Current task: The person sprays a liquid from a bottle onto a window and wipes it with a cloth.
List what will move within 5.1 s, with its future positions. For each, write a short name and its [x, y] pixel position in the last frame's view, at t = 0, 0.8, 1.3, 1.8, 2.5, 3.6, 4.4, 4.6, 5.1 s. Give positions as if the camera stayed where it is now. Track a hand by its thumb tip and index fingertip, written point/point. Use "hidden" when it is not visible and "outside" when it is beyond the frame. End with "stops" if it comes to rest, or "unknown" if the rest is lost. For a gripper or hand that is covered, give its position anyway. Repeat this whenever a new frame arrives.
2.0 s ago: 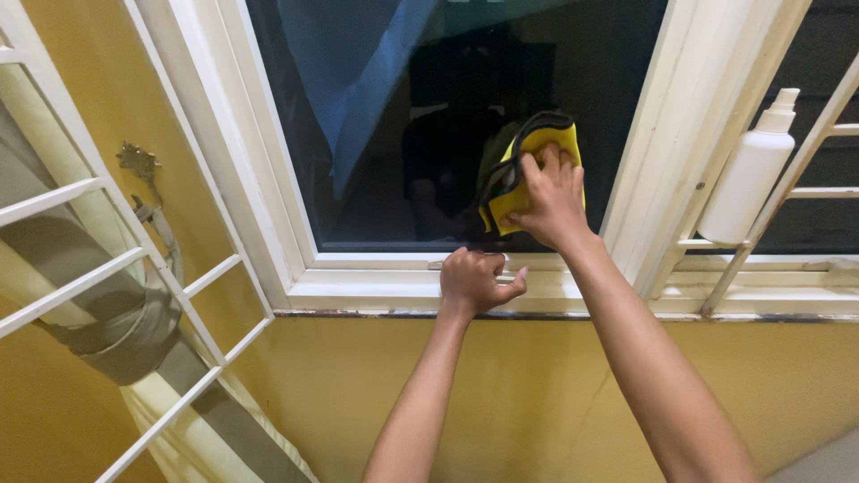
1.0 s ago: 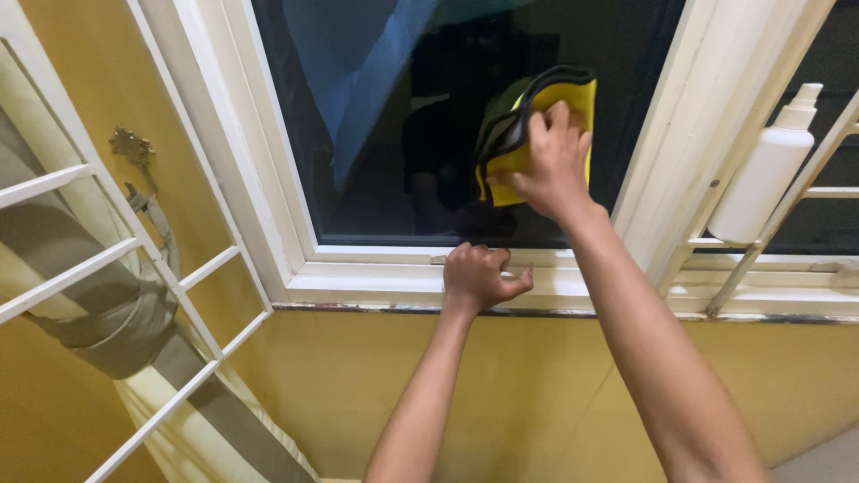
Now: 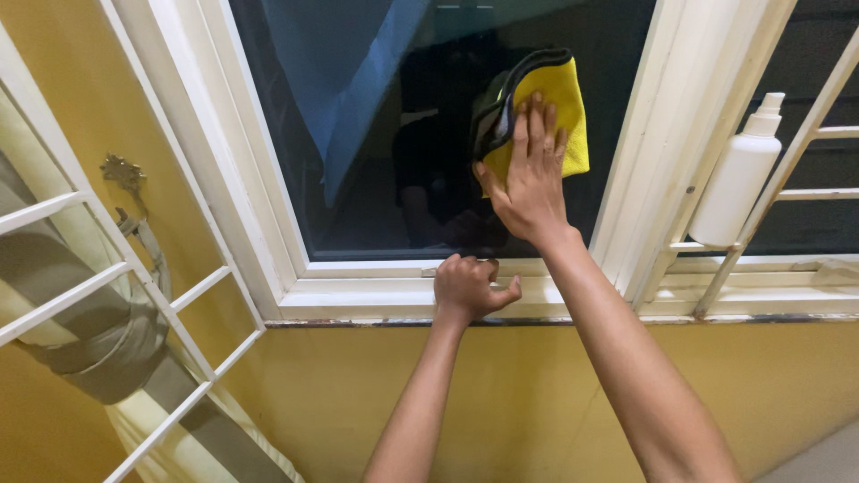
yellow cloth with dark edging: [534, 121] [563, 133] [530, 186] [570, 134] [553, 175] [551, 156] [516, 185] [531, 191] [561, 126]
right hand: [482, 169]/[525, 107] [507, 158]/[564, 112] [496, 221]/[513, 169] [514, 160]/[578, 110] [510, 214]/[544, 158] [516, 180]/[543, 131] [485, 221]/[492, 173] [502, 219]/[511, 173] [514, 134]/[570, 96]

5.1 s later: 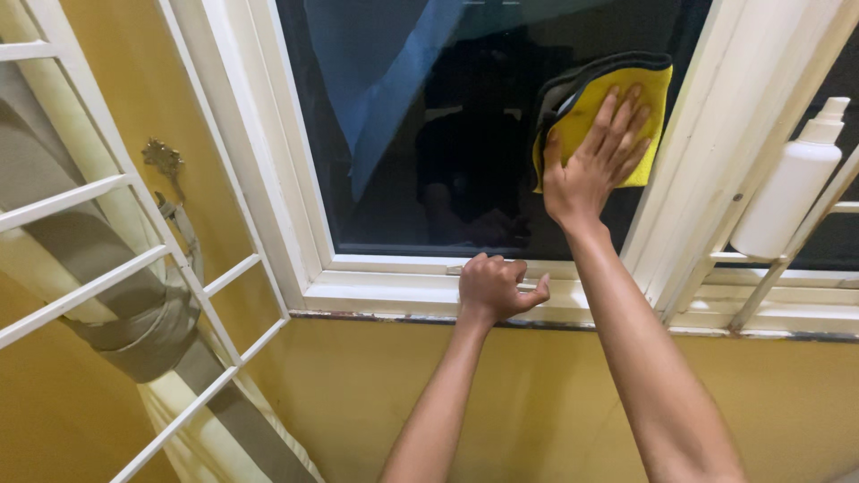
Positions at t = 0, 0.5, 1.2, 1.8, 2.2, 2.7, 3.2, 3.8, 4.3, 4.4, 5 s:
yellow cloth with dark edging: [601, 123] [516, 159] [540, 208] [544, 207] [545, 206] [548, 200] [431, 191] [459, 191] [377, 188] [385, 162] [452, 214]
left hand: [543, 276]/[513, 284] [542, 277]/[516, 282] [542, 276]/[518, 279] [543, 273]/[518, 278] [542, 260]/[516, 273] [545, 224]/[534, 198] [451, 188]/[416, 178] [502, 210]/[458, 179] [422, 173]/[383, 181] [430, 150]/[389, 158] [490, 230]/[455, 199]
right hand: [551, 131]/[613, 92] [482, 197]/[477, 157] [513, 235]/[513, 199] [516, 233]/[517, 197] [518, 233]/[520, 198] [537, 227]/[556, 199] [545, 244]/[564, 218] [471, 272]/[483, 268] stops

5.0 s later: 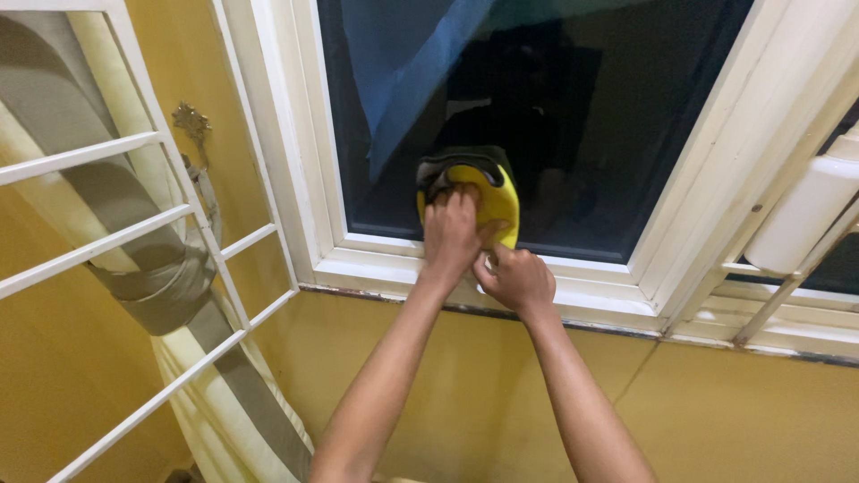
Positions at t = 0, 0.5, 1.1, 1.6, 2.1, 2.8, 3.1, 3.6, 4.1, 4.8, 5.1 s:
yellow cloth with dark edging: [470, 201] [419, 130] [487, 194] [420, 114] [449, 199] [440, 200] [383, 183] [405, 195] [402, 104] [383, 151] [390, 91]
left hand: [505, 221]/[474, 186] [465, 124]/[423, 127] [516, 222]/[488, 183] [468, 136]/[439, 95] [458, 231]/[468, 187] [449, 236]/[452, 195] [415, 211]/[392, 173] [431, 223]/[421, 185] [437, 143]/[427, 98] [419, 181]/[401, 139] [433, 132]/[413, 84]

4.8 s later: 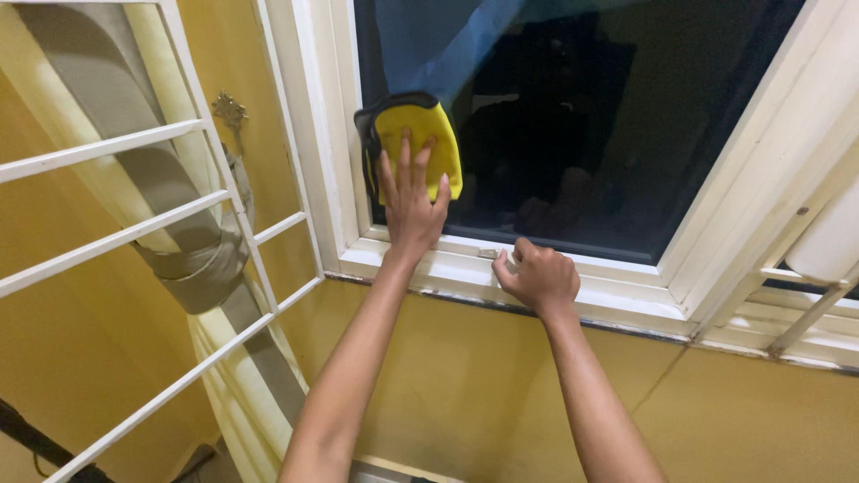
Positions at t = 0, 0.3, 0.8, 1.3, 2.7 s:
yellow cloth with dark edging: [412, 150] [423, 91] [448, 181] [414, 140] [496, 195]
left hand: [446, 181]/[430, 139] [462, 133]/[445, 86] [464, 218]/[466, 178] [445, 176]/[436, 131] [508, 220]/[506, 202]

